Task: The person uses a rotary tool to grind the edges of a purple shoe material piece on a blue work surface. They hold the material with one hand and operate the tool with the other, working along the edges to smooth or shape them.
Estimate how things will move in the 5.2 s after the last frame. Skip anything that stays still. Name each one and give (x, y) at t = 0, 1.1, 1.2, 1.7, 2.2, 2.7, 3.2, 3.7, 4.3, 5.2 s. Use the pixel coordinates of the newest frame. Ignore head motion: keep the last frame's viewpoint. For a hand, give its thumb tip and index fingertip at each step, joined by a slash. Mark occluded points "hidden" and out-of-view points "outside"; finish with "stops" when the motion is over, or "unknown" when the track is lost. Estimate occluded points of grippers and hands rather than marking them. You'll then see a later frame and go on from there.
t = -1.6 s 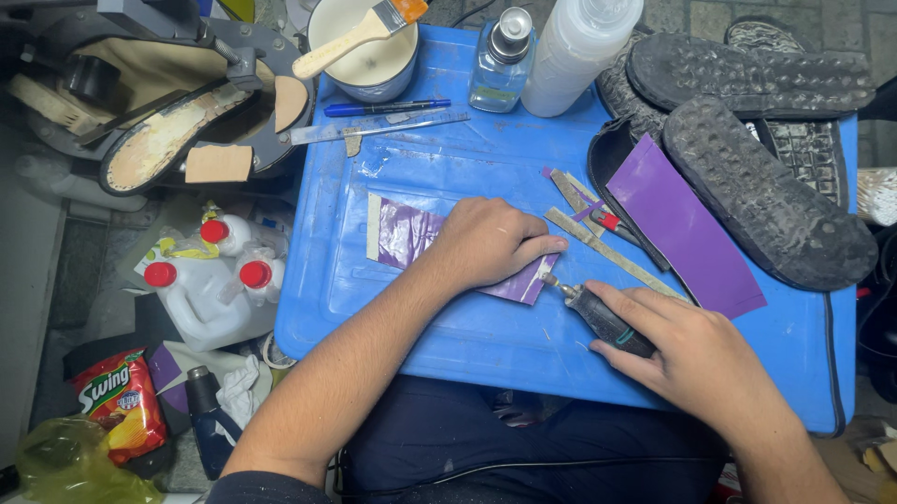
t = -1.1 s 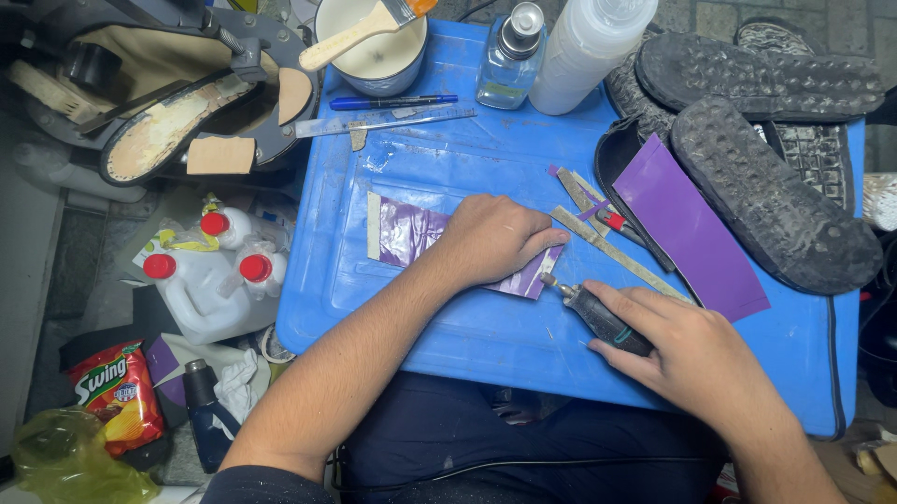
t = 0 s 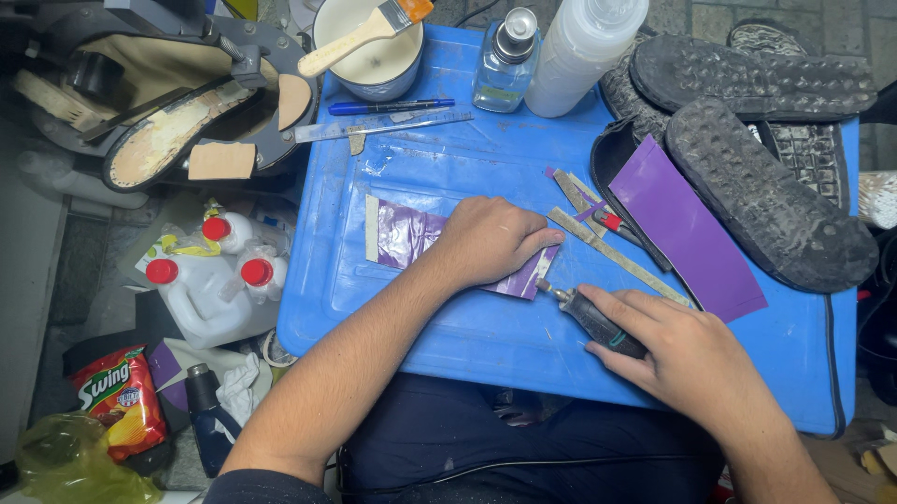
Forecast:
black handheld rotary tool: (600, 322) (597, 316) (596, 318) (595, 316) (594, 317) (592, 322) (590, 322) (589, 328) (614, 333) (588, 317)
right hand: (587, 350)/(579, 283) (589, 344)/(583, 281) (588, 348)/(576, 281) (585, 343)/(575, 277) (586, 346)/(578, 282) (585, 351)/(572, 284) (583, 351)/(571, 284) (581, 355)/(566, 292) (608, 367)/(600, 296) (576, 352)/(565, 279)

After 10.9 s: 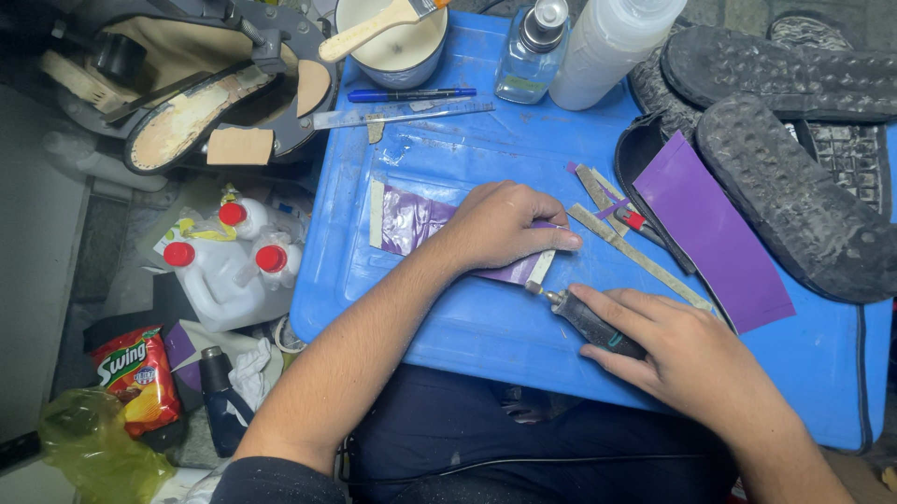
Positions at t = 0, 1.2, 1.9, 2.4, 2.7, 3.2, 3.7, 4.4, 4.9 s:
black handheld rotary tool: (593, 323) (597, 318) (607, 308) (606, 313) (605, 308) (635, 309) (621, 302) stops
left hand: (578, 247)/(560, 234) (580, 228)/(562, 242) (577, 225)/(571, 212) (579, 228)/(572, 215) (577, 227)/(573, 216) (572, 217)/(560, 226) (552, 231)/(572, 207) stops
right hand: (581, 356)/(569, 287) (589, 353)/(577, 288) (592, 342)/(586, 273) (593, 347)/(580, 278) (590, 340)/(585, 272) (623, 343)/(621, 271) (611, 337)/(609, 266) (607, 331)/(606, 265) (601, 333)/(604, 266)

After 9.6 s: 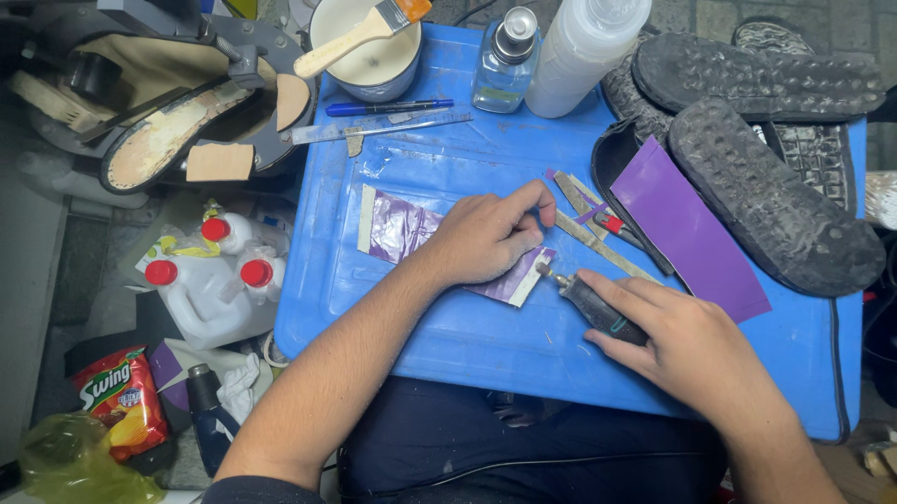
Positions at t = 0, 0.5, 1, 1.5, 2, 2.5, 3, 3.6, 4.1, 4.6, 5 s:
right hand: (589, 339)/(582, 275) (600, 327)/(594, 258) (597, 333)/(593, 268) (599, 328)/(594, 262) (598, 329)/(592, 263) (597, 327)/(594, 261) (595, 332)/(588, 270) (594, 330)/(589, 265) (597, 333)/(592, 268) (590, 332)/(585, 264) (590, 338)/(579, 277)

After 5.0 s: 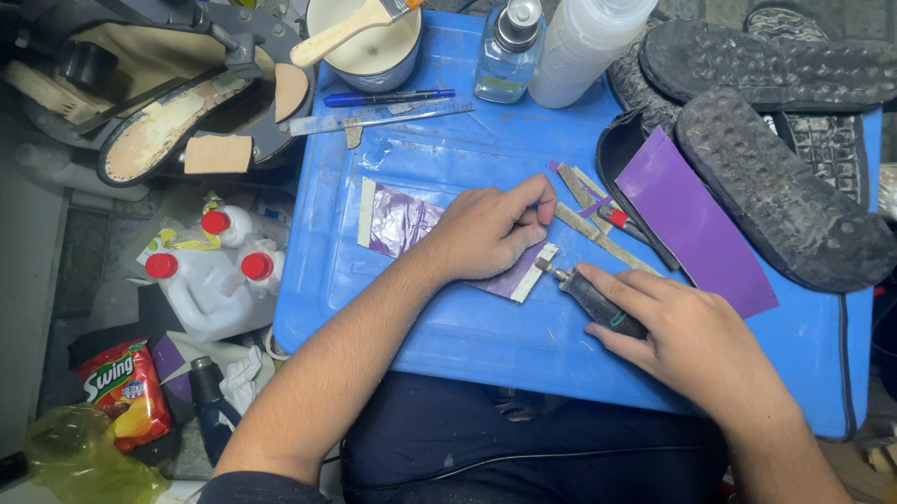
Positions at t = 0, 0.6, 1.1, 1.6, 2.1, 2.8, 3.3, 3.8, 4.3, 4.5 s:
black handheld rotary tool: (600, 304) (608, 299) (614, 289) (611, 289) (609, 291) (608, 293) (608, 292) (600, 307) (600, 304) (590, 332)
right hand: (593, 334)/(581, 272) (601, 332)/(592, 268) (602, 322)/(600, 255) (600, 321)/(599, 255) (600, 323)/(596, 257) (598, 326)/(594, 256) (596, 325)/(594, 255) (586, 335)/(581, 274) (586, 335)/(576, 263) (590, 373)/(562, 297)

